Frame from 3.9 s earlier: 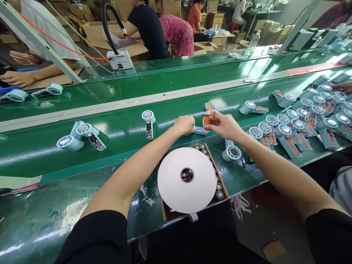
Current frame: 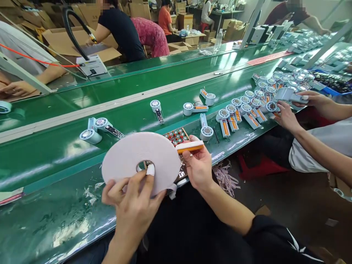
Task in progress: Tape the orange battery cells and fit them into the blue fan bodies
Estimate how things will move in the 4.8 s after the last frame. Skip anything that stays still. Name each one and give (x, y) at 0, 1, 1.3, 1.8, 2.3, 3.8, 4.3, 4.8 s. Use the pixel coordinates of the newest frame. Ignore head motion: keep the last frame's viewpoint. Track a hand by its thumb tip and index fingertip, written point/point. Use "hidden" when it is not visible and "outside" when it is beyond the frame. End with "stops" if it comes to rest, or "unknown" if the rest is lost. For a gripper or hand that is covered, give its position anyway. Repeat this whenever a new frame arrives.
light blue fan body: (90, 133) (98, 134) (138, 117) (156, 126) (158, 123) (164, 114) (165, 110) (166, 105)
orange battery cell: (190, 147) (238, 143) (209, 124) (162, 116) (164, 122) hidden (168, 100) (173, 103)
right hand: (184, 150)/(189, 136) (240, 146)/(243, 138) (212, 128)/(216, 116) (168, 122)/(163, 114) (171, 125)/(167, 123) (170, 117)/(170, 115) (167, 112)/(167, 113) (207, 152)/(201, 150)

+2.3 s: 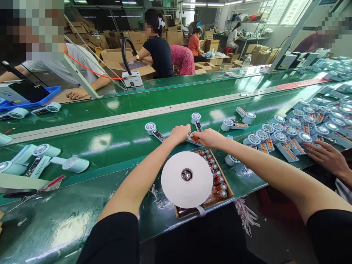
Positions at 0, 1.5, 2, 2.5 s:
white tape roll: (187, 177) (187, 177) (187, 177) (191, 171)
light blue fan body: (190, 138) (198, 130) (204, 129) (213, 127)
orange battery cell: (195, 137) hidden (208, 119) (220, 125)
left hand: (189, 132)/(187, 131) (196, 126)/(193, 124) unknown
right hand: (199, 140)/(195, 137) (200, 132)/(200, 130) (201, 129)/(200, 129) (244, 180)/(236, 176)

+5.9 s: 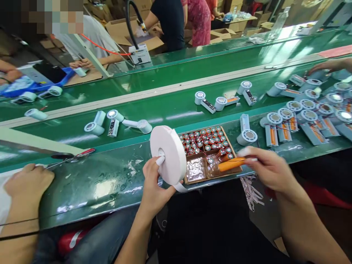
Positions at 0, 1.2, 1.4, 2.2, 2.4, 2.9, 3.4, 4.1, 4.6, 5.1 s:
white tape roll: (168, 155) (193, 150) (193, 144) (193, 151) (189, 145) (190, 141) stops
light blue fan body: (139, 125) (139, 125) (139, 125) (139, 125) (139, 125) (163, 118) (174, 112) (188, 104) (185, 104) (187, 101)
orange battery cell: (231, 164) (234, 143) (234, 147) (238, 143) (312, 111) (287, 154) (273, 147) (234, 104) (192, 103) (192, 97)
left hand: (177, 178)/(163, 158) (198, 170)/(199, 160) (195, 165)/(206, 158) (207, 172)/(201, 159) (200, 172)/(197, 153) (158, 126)/(162, 114) unknown
right hand: (243, 156)/(238, 156) (240, 145)/(239, 135) (237, 146)/(231, 138) (252, 133)/(255, 128) (307, 114)/(310, 108) (284, 151)/(292, 142) (275, 143)/(280, 134) (229, 103)/(233, 89) (192, 106)/(191, 103) (196, 101)/(193, 100)

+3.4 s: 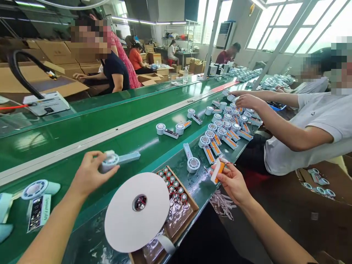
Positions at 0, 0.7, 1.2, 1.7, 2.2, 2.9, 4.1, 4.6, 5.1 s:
white tape roll: (138, 209) (138, 209) (138, 209) (138, 209) (142, 204) (129, 233) hidden (141, 223) (141, 223)
light blue fan body: (117, 173) (134, 155) (130, 156) (131, 154) (156, 138) stops
light blue fan body: (4, 218) (4, 218) (4, 218) (4, 218) (4, 218) (4, 218) (4, 218) (4, 218) (84, 171)
orange battery cell: (219, 172) (174, 148) (139, 151) (136, 147) (158, 131) stops
orange battery cell: hidden hidden hidden hidden hidden (169, 230) (199, 187) (244, 184) (236, 181)
right hand: (216, 174)/(217, 161) (168, 155)/(166, 141) (140, 156)/(138, 153) (141, 152)/(138, 151) (194, 232)/(186, 207) (172, 224)/(174, 219) (193, 189)/(187, 175) (238, 179)/(242, 175) (239, 178)/(242, 170)

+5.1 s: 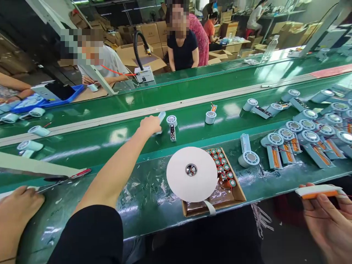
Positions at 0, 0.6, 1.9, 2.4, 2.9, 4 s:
white tape roll: (192, 173) (192, 173) (192, 170) (185, 170) (177, 171) (199, 175)
light blue fan body: (159, 120) (200, 123) (217, 120) stops
orange battery cell: (319, 193) (241, 125) (224, 114) stops
orange battery cell: hidden hidden hidden hidden (234, 180) (273, 200)
left hand: (163, 127)/(160, 124) (195, 125)/(196, 124) (186, 195)/(199, 165) unknown
right hand: (318, 193)/(331, 188) (239, 131)/(244, 119) (260, 188)/(252, 181) outside (234, 183)/(235, 178) (265, 202)/(262, 173)

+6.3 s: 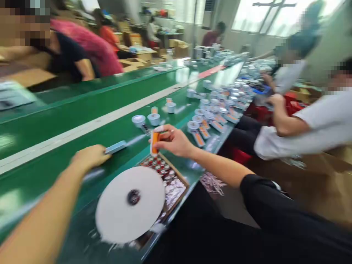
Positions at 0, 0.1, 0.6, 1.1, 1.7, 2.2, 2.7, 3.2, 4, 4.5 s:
white tape roll: (131, 202) (131, 202) (131, 202) (131, 202) (131, 202) (131, 202) (131, 202) (131, 202) (131, 202) (124, 217)
light blue fan body: hidden (126, 152) (118, 156) (117, 155) (119, 157) (138, 157) (133, 153) (138, 144) (139, 140) (152, 152)
orange battery cell: (155, 142) (135, 136) (119, 145) (120, 152) (132, 153) (141, 154) (140, 149) (142, 142) (142, 133) (149, 143)
right hand: (155, 147)/(155, 133) (131, 142)/(133, 131) (121, 148)/(120, 142) (129, 154)/(129, 152) (133, 154)/(132, 148) (143, 155)/(149, 153) (145, 143)/(145, 142) (145, 145)/(145, 145) (157, 145)/(150, 141) (194, 220)/(181, 197)

